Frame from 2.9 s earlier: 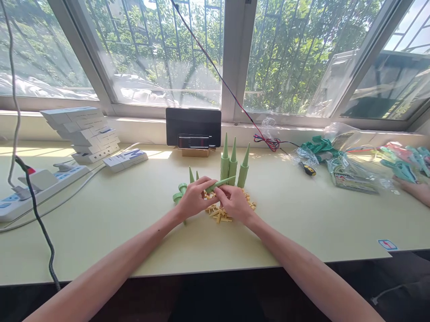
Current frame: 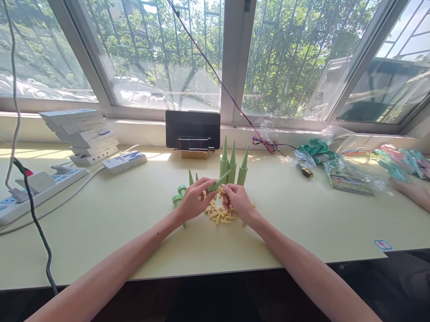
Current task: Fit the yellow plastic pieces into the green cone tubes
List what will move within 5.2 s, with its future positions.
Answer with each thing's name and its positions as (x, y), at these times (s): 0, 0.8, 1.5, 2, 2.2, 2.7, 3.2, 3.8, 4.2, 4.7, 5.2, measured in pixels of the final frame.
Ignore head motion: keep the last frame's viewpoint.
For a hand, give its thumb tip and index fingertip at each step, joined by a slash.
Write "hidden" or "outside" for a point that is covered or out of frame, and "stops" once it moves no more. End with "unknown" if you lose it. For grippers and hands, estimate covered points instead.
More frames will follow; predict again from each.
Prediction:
right hand: (222, 184)/(225, 197) (219, 187)/(217, 193) (220, 187)/(221, 198) (220, 185)/(221, 198) (220, 184)/(222, 198) (218, 185)/(220, 195) (216, 187)/(220, 190) (220, 185)/(221, 189) (221, 186)/(221, 190) (222, 184)/(222, 191) (225, 181)/(226, 194)

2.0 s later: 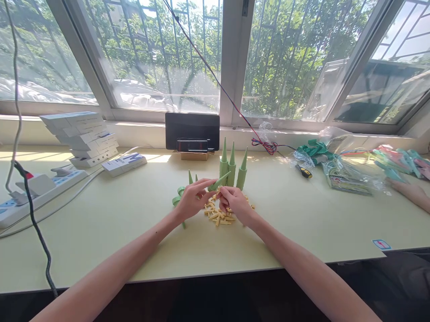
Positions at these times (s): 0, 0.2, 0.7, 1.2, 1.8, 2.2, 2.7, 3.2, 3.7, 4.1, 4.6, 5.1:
small yellow plastic piece: hidden hidden hidden (217, 187) (218, 186) (219, 187) (220, 187) (222, 188) hidden hidden hidden (224, 183)
right hand: (220, 186)/(221, 199) (219, 185)/(221, 199) (218, 186)/(220, 196) (216, 188)/(220, 191) (220, 186)/(221, 190) (220, 187)/(221, 191) (221, 185)/(222, 193) (224, 182)/(226, 195) (225, 183)/(227, 196) (224, 187)/(229, 197) (223, 183)/(226, 198) (226, 181)/(227, 189)

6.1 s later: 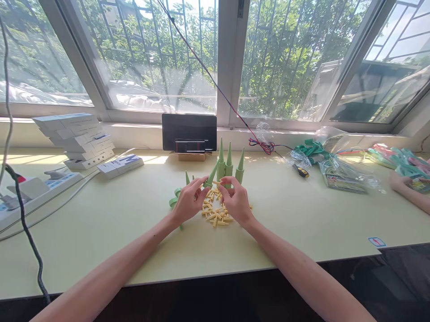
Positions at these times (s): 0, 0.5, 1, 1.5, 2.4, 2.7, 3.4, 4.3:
green plastic cone tube: (212, 176) (212, 178) (217, 182) (216, 179) (217, 185) (216, 188) (212, 190) (211, 196)
left hand: (208, 188)/(211, 178) (209, 190)/(212, 180) (212, 194)/(216, 185) (212, 192)/(214, 183) (212, 193)/(218, 183) (212, 192)/(217, 185) (209, 187)/(204, 199) (213, 193)/(209, 195)

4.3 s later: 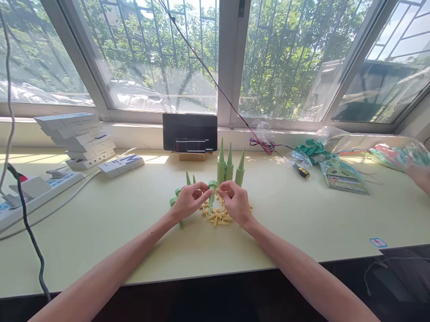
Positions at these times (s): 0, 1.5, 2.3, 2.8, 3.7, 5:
green plastic cone tube: (212, 196) (210, 193) (207, 194) (206, 190) (204, 192) (180, 168)
left hand: (213, 193)/(209, 195) (213, 191)/(211, 185) unknown

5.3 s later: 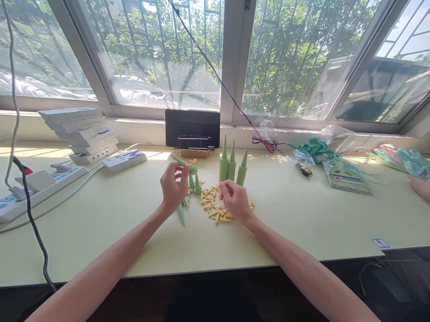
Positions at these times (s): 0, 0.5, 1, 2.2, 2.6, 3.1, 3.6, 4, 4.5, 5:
green plastic cone tube: (184, 165) (187, 165) (185, 165) (209, 187) (216, 201) (210, 207) stops
small yellow plastic piece: hidden hidden hidden hidden hidden (225, 186) (216, 185) stops
left hand: (189, 166)/(187, 169) (190, 167)/(189, 169) (187, 167)/(188, 168) (212, 189)/(213, 186) (215, 203)/(220, 202) (208, 206)/(220, 206) (213, 189)/(217, 186) (215, 190)/(218, 189) (212, 188)/(214, 192) (212, 188)/(214, 193)
right hand: (221, 184)/(220, 193) (221, 186)/(220, 192) (226, 193)/(220, 187) (225, 191)/(220, 192) (228, 187)/(223, 188) (227, 184)/(225, 186) (220, 187)/(220, 184) (219, 186)/(219, 185) (220, 185)/(219, 186) (216, 190)/(215, 191)

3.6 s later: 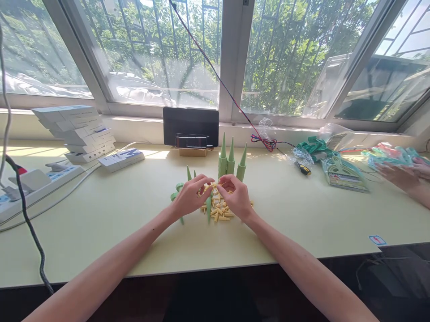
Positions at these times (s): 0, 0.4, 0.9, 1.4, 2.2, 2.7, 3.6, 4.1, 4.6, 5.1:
green plastic cone tube: (209, 207) (209, 207) (209, 207) (209, 207) (209, 207) (209, 207) (208, 207) (207, 206) (206, 194) (205, 193)
small yellow plastic piece: (215, 184) (215, 185) (214, 186) (214, 186) (213, 185) (214, 185) (225, 176) (224, 177) (223, 178) (217, 184)
left hand: (212, 188)/(216, 185) (213, 189)/(217, 188) (211, 186)/(212, 191) (211, 187)/(213, 192) (210, 186)/(212, 188) (211, 186)/(212, 189) (214, 192)/(210, 191) (212, 192)/(210, 193) (210, 184)/(208, 185) (208, 181)/(206, 182)
right hand: (218, 186)/(219, 182) (218, 185)/(218, 183) (218, 184)/(217, 184) (214, 189)/(213, 190) (215, 187)/(214, 188) (216, 186)/(214, 186) (229, 177)/(225, 179) (227, 178)/(224, 180) (225, 178)/(222, 181) (219, 184)/(217, 187)

